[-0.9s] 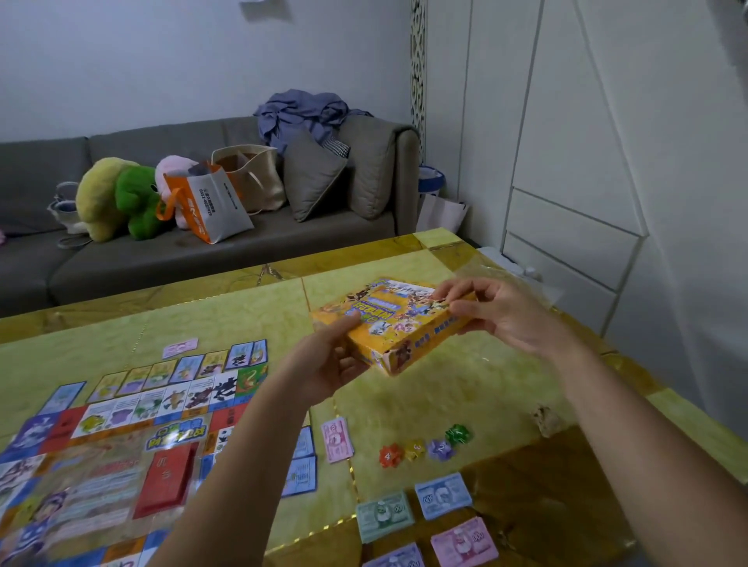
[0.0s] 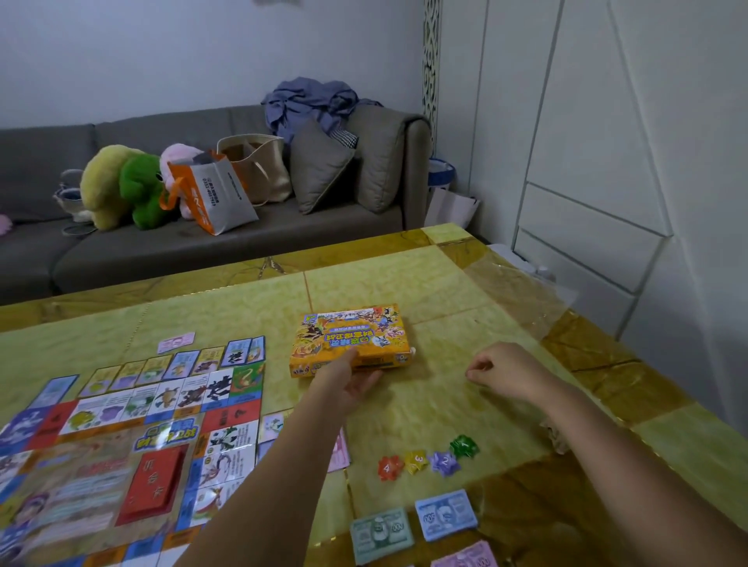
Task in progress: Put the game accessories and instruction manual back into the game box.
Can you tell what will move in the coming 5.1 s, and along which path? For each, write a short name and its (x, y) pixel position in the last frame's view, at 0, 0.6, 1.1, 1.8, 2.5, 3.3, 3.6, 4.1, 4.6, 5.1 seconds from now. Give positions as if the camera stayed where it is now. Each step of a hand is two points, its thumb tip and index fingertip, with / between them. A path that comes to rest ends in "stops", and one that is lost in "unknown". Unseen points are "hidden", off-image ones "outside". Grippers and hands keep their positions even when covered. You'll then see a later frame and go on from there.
orange game box: (351, 339) (350, 336) (359, 333) (434, 320) (671, 433) (667, 441) (682, 433) stops
clear plastic bag: (512, 299) (512, 299) (512, 299) (512, 299) (512, 299) (512, 299) (512, 299) (477, 319) (439, 291) (160, 310)
crumpled beige paper wad: (556, 437) (556, 437) (556, 437) (556, 437) (570, 434) (497, 380) (481, 375) (450, 367) (415, 357) hidden
left hand: (362, 350)/(364, 357) (389, 342)/(368, 333) (393, 347)/(356, 324) (422, 339)/(409, 310) (582, 490)/(570, 412) (513, 381)/(507, 384) (435, 347)/(447, 342) (443, 384)/(456, 367) (412, 297)/(427, 311) (239, 322)/(273, 344)
right hand: (465, 373)/(465, 375) (486, 354)/(506, 332) (489, 339)/(509, 334) (468, 323)/(476, 323) outside (604, 392)/(625, 370) (492, 362)/(512, 324) (505, 363)/(506, 365) (452, 259)/(449, 255) (246, 351)/(269, 320)

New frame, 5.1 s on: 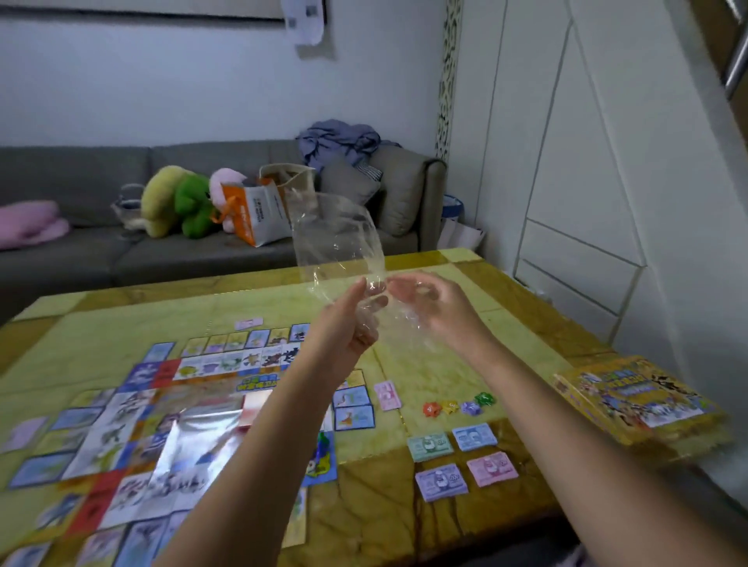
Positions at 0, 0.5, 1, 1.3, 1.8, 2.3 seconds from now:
clear plastic bag: (348, 260) (97, 382) outside outside outside outside
left hand: (365, 279)/(387, 292) (130, 384)/(164, 387) outside outside outside outside
right hand: (387, 285)/(384, 278) (139, 406)/(112, 384) outside outside outside outside

